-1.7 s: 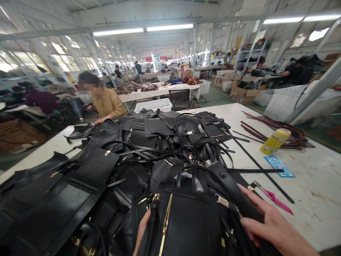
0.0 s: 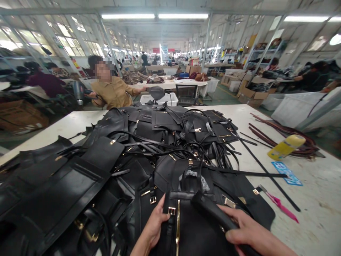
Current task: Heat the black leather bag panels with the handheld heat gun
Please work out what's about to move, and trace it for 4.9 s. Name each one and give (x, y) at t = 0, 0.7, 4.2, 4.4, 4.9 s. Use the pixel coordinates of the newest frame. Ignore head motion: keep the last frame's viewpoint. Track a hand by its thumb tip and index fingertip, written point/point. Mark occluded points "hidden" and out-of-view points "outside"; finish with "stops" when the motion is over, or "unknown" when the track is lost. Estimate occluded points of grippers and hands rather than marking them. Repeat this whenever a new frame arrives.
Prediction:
black heat gun with grey hose: (218, 219) (194, 195) (218, 240) (214, 217) (233, 242)
black leather bag panel with gold zipper: (191, 229) (185, 224) (189, 193) (186, 194) (188, 196)
left hand: (172, 219)/(170, 193) (169, 202)/(171, 188) (179, 218)/(185, 212) (181, 217)/(186, 213) (182, 218)/(188, 214)
right hand: (227, 239)/(211, 206) (195, 201)/(187, 187) outside/(206, 222) (219, 239)/(213, 205) outside/(227, 231)

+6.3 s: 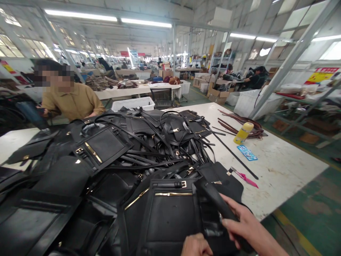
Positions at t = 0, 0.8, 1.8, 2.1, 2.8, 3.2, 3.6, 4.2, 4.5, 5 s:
black heat gun with grey hose: (221, 208) (184, 222) (160, 225) (185, 194) (187, 180) (180, 187) (192, 191) (186, 191) (185, 188) (190, 184)
black leather bag panel with gold zipper: (181, 217) (182, 199) (185, 197) (183, 199) (176, 203) (171, 210) (151, 222) (158, 220) stops
left hand: outside/(212, 255) (181, 252)/(185, 244) outside/(175, 240) unknown
right hand: (226, 224)/(218, 194) (194, 239)/(182, 208) (163, 243)/(155, 215) (181, 201)/(180, 182) (182, 180)/(181, 169) (179, 192)/(174, 177) (189, 196)/(187, 178) (184, 193)/(178, 189) (185, 193)/(178, 186) (185, 187)/(181, 176)

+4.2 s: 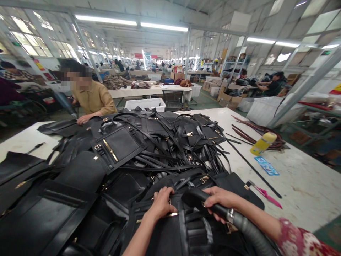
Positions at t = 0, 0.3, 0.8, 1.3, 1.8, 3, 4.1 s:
black heat gun with grey hose: (208, 203) (208, 200) (213, 195) (234, 184) (284, 210) (183, 239) (155, 253)
black leather bag panel with gold zipper: (173, 229) (173, 229) (175, 230) (181, 210) (177, 202) (173, 205) (170, 214)
left hand: (174, 213)/(174, 196) (172, 213)/(172, 198) (172, 216)/(175, 203) (170, 192)/(172, 192) (186, 232)/(195, 221) outside outside
right hand: (206, 205)/(198, 199) (208, 205)/(199, 196) (209, 199)/(202, 184) (233, 191)/(226, 171) (291, 230)/(276, 195) outside/(177, 223) outside/(153, 240)

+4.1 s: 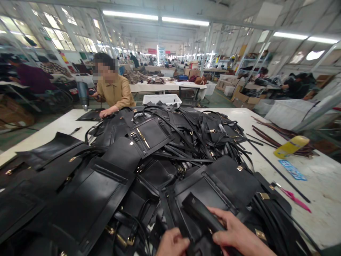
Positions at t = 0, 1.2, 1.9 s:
black heat gun with grey hose: (207, 219) (190, 196) (224, 193)
black leather bag panel with gold zipper: (205, 196) (207, 184) (205, 205)
left hand: (188, 238)/(185, 238) (174, 202)/(176, 195) (180, 211)/(178, 204)
right hand: (215, 243)/(199, 211) (192, 205)/(183, 193) (220, 192)/(218, 180)

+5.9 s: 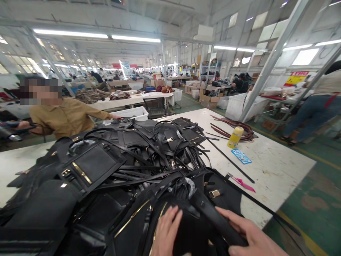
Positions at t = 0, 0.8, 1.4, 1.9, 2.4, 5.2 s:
black heat gun with grey hose: (217, 220) (230, 215) (203, 212) (185, 209) (184, 213) hidden
black leather bag panel with gold zipper: (186, 229) (178, 219) (177, 223) (175, 226) (174, 229) (175, 201)
left hand: (187, 247)/(185, 217) (194, 208)/(188, 186) (193, 225)/(192, 201) (209, 231)/(203, 215) (206, 237)/(202, 212) (165, 200)/(163, 196)
right hand: (233, 254)/(212, 209) (242, 229)/(223, 209) unknown

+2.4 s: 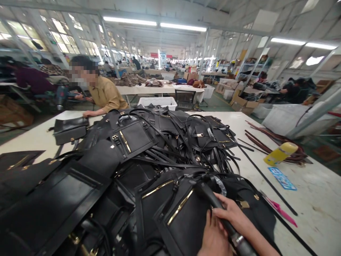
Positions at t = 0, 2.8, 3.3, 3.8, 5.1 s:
black heat gun with grey hose: (217, 208) hidden hidden hidden (240, 245)
black leather bag panel with gold zipper: (193, 217) (205, 193) (128, 134) (64, 165) (64, 165)
black leather bag panel with gold zipper: (153, 206) (153, 206) (153, 206) (153, 206) (168, 212)
left hand: (232, 241)/(231, 215) (198, 188)/(195, 183) (77, 100)/(79, 103) (121, 197)/(117, 189) (182, 222)/(190, 211)

